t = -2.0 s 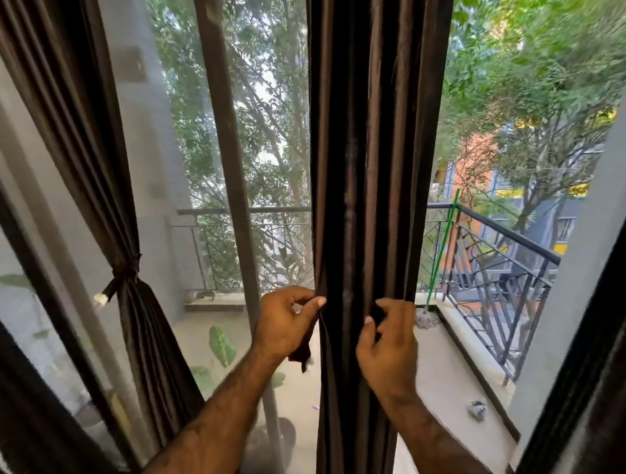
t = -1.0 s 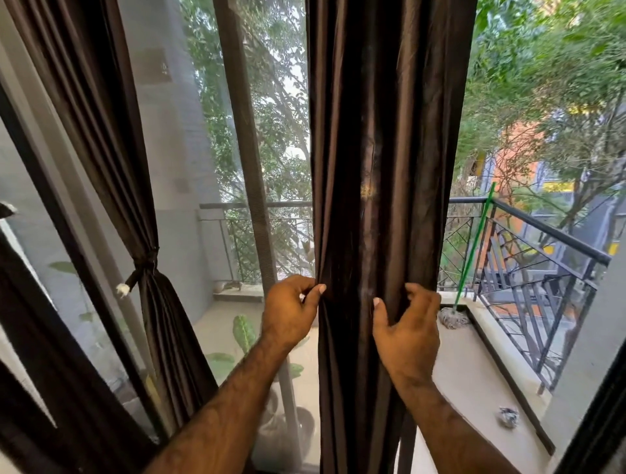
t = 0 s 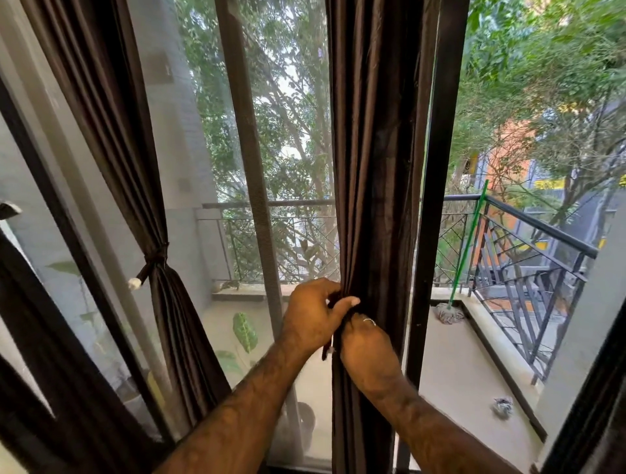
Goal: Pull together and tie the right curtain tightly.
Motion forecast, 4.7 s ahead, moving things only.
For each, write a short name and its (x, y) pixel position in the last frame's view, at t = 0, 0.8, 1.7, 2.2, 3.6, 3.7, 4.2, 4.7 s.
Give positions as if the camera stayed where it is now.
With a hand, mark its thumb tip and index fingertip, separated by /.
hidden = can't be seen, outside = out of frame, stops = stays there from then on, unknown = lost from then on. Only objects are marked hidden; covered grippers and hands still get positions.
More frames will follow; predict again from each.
dark brown curtain: (374, 230) (362, 234) (364, 237) (364, 241) (358, 239) (350, 238) stops
brown fabric tie-back strap: (327, 350) hidden hidden (329, 330) (309, 334) (304, 337) (314, 334) (317, 331)
left hand: (353, 293)/(346, 296) (342, 290)/(344, 294) (342, 291)/(346, 294) (342, 295)/(345, 293) (329, 287)/(324, 293) (332, 287)/(327, 293) (341, 291)/(333, 290) (332, 290)/(331, 293)
right hand: (350, 341)/(347, 328) (364, 306)/(362, 298) (352, 315)/(350, 308) (349, 313)/(348, 308) (380, 288)/(385, 288) (367, 298)/(368, 293) (344, 329)/(340, 303) (370, 294)/(380, 277)

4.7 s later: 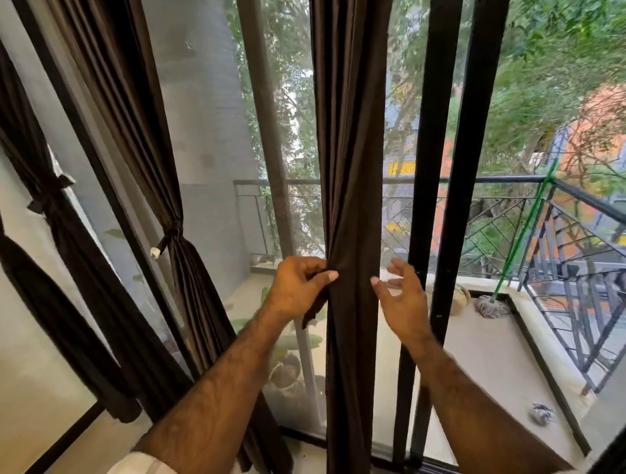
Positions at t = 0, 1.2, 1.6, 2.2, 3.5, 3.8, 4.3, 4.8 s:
dark brown curtain: (352, 220) (360, 218) (359, 219) (361, 219) (349, 223) (349, 222) (338, 221) (335, 229)
brown fabric tie-back strap: (312, 313) (324, 315) (324, 312) (336, 319) (323, 318) (326, 316) (315, 313) (306, 313)
left hand: (331, 273)/(330, 276) (346, 271)/(341, 280) (342, 272)/(337, 284) (354, 268)/(349, 283) (344, 268)/(345, 279) (355, 272)/(349, 275) (336, 276)/(340, 273) (325, 278)/(330, 271)
right hand: (375, 280)/(389, 263) (362, 309)/(353, 289) (376, 269)/(382, 267) (360, 301)/(361, 276) (357, 291)/(354, 276) (350, 301)/(346, 286) (357, 281)/(360, 275) (345, 288)/(354, 288)

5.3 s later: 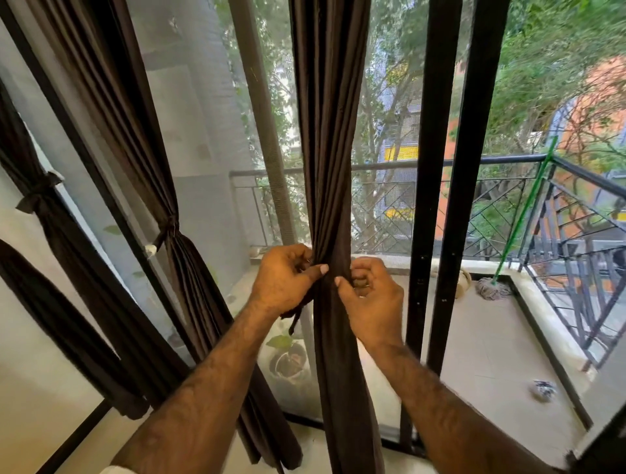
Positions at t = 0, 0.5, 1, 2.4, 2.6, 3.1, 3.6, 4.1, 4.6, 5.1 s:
dark brown curtain: (331, 215) (322, 219) (326, 226) (317, 228) (311, 224) (300, 220) (293, 220) (313, 223) (326, 204) (348, 199)
brown fabric tie-back strap: (297, 313) (308, 302) (306, 311) (305, 306) (297, 303) (291, 298) (292, 290) (302, 292) (323, 266) (354, 255)
left hand: (324, 266)/(314, 269) (300, 272)/(307, 268) (312, 294)/(308, 283) (291, 303)/(288, 297) (286, 286)/(283, 283) (280, 297)/(290, 284) (285, 283)/(293, 263) (297, 283)/(303, 270) (324, 260)/(310, 264) (350, 259)/(341, 257)
right hand: (341, 277)/(350, 267) (333, 286)/(320, 273) (315, 304)/(324, 288) (325, 302)/(323, 301) (311, 305)/(311, 293) (298, 296)/(300, 287) (294, 302)/(296, 292) (313, 296)/(316, 282) (334, 275)/(333, 264) (361, 259)/(364, 229)

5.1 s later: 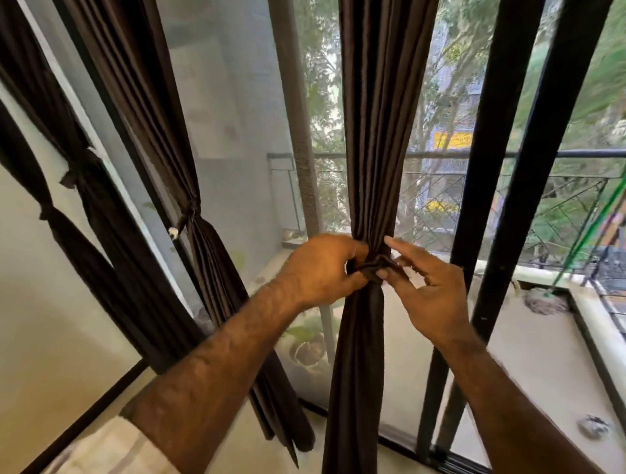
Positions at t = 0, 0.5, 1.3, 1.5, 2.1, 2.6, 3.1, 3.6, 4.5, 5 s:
dark brown curtain: (373, 200) (393, 203) (407, 195) (412, 194) (411, 196) (407, 207) (383, 206) hidden hidden hidden
brown fabric tie-back strap: (375, 266) (391, 256) (398, 257) (388, 259) (397, 255) (399, 262) (385, 260) (391, 257) (391, 257) hidden
left hand: (369, 270)/(358, 267) (375, 269)/(375, 255) (397, 263)/(386, 270) (383, 283)/(376, 272) (394, 254)/(396, 245) (386, 280)/(387, 273) (358, 283)/(361, 278) (417, 312)/(407, 302) outside unknown
right hand: (381, 272)/(389, 238) (398, 253)/(399, 253) (407, 247)/(404, 247) (400, 248)/(398, 247) (412, 245)/(406, 251) (433, 238)/(429, 243) (429, 225)/(426, 228) (461, 294)/(455, 294) unknown

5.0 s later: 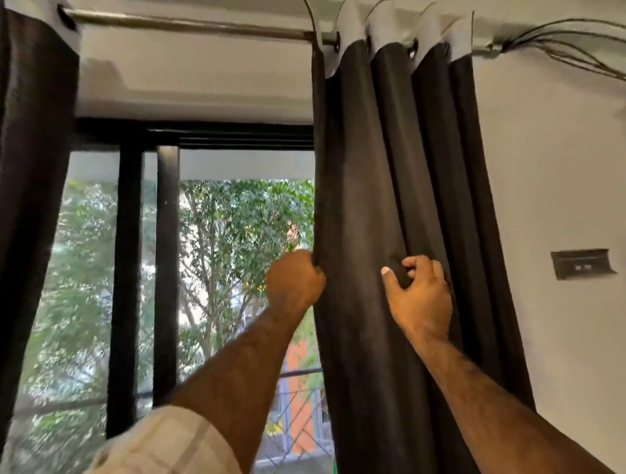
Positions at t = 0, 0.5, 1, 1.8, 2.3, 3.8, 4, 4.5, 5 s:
dark brown curtain: (411, 293) (342, 275) (280, 277) (346, 252) (370, 239) (289, 200) (275, 201) (281, 241) (272, 276)
left hand: (318, 269)/(306, 269) (193, 254)/(182, 256) (209, 192)/(199, 193) (230, 129)/(234, 134) (250, 135)/(245, 128) (217, 35)/(230, 48) (239, 35)/(265, 66) (248, 74)/(275, 102) (254, 165)/(274, 187)
right hand: (385, 270)/(403, 266) (300, 240)/(303, 231) (249, 209)/(251, 208) (264, 191)/(269, 199) (355, 151)/(393, 131) (303, 62)/(295, 70) (284, 52)/(268, 67) (284, 97)/(263, 117) (282, 171)/(263, 176)

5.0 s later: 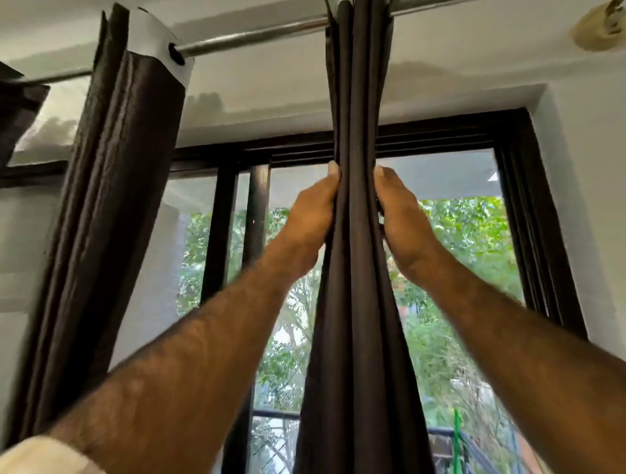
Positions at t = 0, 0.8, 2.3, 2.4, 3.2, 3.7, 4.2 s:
dark brown curtain: (355, 323) outside outside outside outside outside outside
left hand: (337, 163)/(364, 192) (307, 399)/(331, 427) outside outside outside outside outside
right hand: (376, 167)/(350, 179) (422, 401)/(385, 413) outside outside outside outside outside

